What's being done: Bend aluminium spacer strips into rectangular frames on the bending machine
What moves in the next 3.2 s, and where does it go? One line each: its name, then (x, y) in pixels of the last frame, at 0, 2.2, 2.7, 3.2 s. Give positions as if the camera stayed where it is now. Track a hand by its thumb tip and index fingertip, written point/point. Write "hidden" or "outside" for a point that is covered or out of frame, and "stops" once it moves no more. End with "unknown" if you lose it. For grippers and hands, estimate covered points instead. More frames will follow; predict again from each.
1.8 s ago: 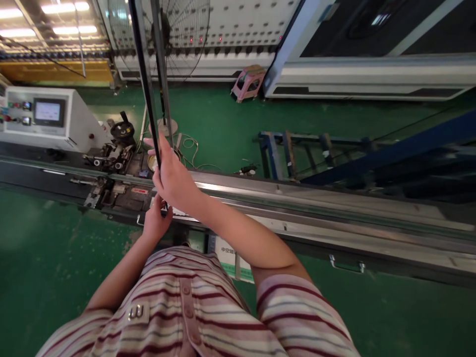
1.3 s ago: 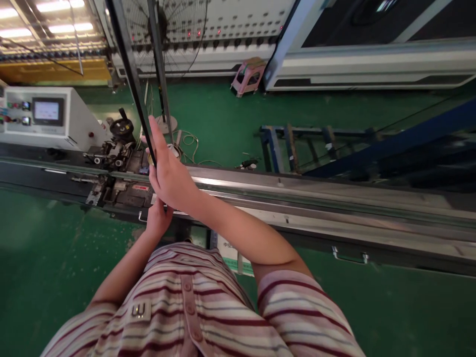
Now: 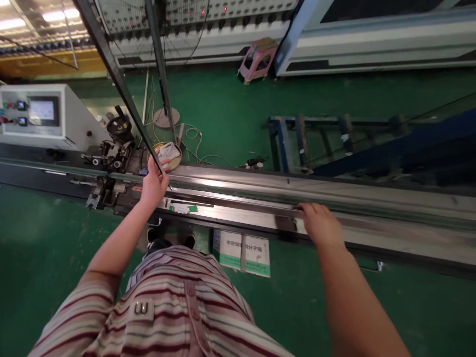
rectangular aluminium spacer frame: (134, 114) (312, 88) (158, 143) (88, 117)
right hand: (299, 210)/(298, 207) (205, 162)/(202, 168) (138, 171)/(137, 174) (87, 171)/(87, 174)

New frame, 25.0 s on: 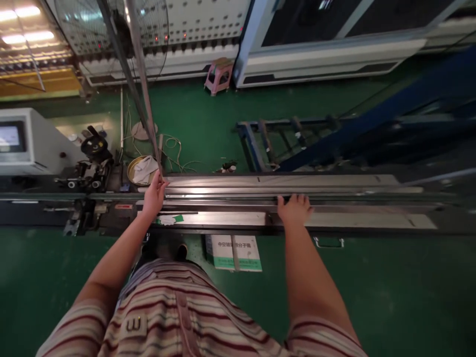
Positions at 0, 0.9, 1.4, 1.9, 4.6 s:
rectangular aluminium spacer frame: (253, 190) (130, 193) (184, 179) (127, 188) (181, 202)
left hand: (163, 185)/(158, 170) (46, 186)/(38, 175) unknown
right hand: (281, 197)/(293, 195) (159, 196)/(173, 199) (171, 185)/(191, 184) (122, 186)/(122, 190) (243, 192)/(259, 191)

